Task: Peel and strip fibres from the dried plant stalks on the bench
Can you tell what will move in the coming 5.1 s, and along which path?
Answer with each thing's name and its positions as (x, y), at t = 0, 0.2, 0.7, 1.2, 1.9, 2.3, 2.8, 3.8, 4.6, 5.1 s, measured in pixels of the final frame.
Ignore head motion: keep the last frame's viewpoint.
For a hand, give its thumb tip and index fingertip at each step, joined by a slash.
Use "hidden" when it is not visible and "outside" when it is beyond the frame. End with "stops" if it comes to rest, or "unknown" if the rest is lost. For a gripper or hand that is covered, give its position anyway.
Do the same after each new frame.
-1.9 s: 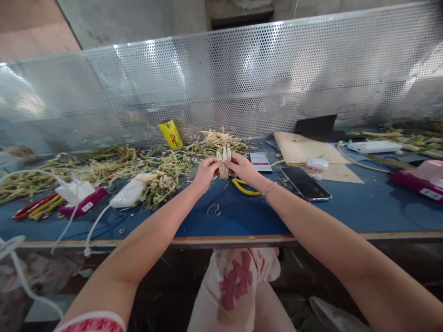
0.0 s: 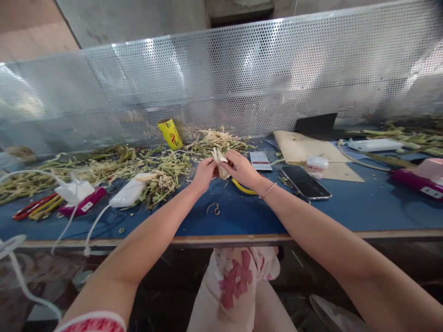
left hand: (222, 160)/(220, 165) (221, 157)/(218, 163) (223, 158)/(220, 165) (224, 159)/(223, 163) (224, 159)/(222, 162) (222, 160)/(219, 164) (221, 164)/(219, 166) (218, 161)/(221, 156) (224, 160)/(223, 160) (220, 157)/(213, 164)

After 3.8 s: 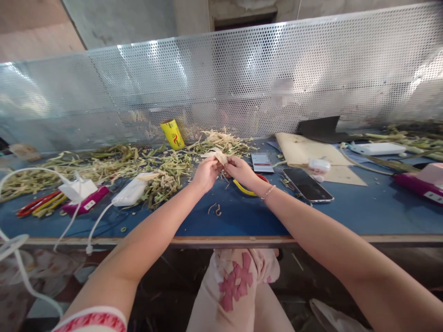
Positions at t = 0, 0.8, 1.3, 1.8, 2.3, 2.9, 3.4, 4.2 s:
pale dried stalk piece with split fibres: (220, 159) (222, 162) (218, 163) (220, 160) (219, 163) (216, 170) (222, 165) (222, 163)
left hand: (220, 162)/(223, 156) (226, 161)/(225, 161) (222, 158)/(214, 165) (225, 161)/(224, 158) (220, 153)/(219, 157) (216, 160)/(228, 155) (223, 156)/(225, 163) (221, 157)/(221, 160)
right hand: (225, 166)/(224, 166) (221, 161)/(230, 169) (221, 164)/(224, 170) (224, 162)/(231, 171) (225, 162)/(219, 160) (216, 168)/(220, 173) (223, 162)/(227, 173) (228, 159)/(230, 166)

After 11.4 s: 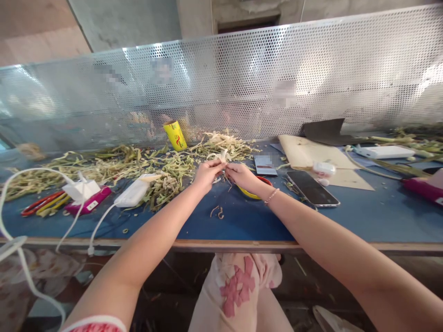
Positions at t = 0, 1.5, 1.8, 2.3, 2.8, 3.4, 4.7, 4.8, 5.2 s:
pale dried stalk piece with split fibres: (222, 161) (198, 154) (206, 158) (212, 158) (225, 165) (224, 165) (225, 167) stops
left hand: (228, 164)/(226, 164) (205, 153)/(203, 157) (210, 157)/(210, 160) (215, 161)/(213, 160) (228, 169)/(229, 165) (225, 161)/(225, 163) (226, 169)/(226, 164) stops

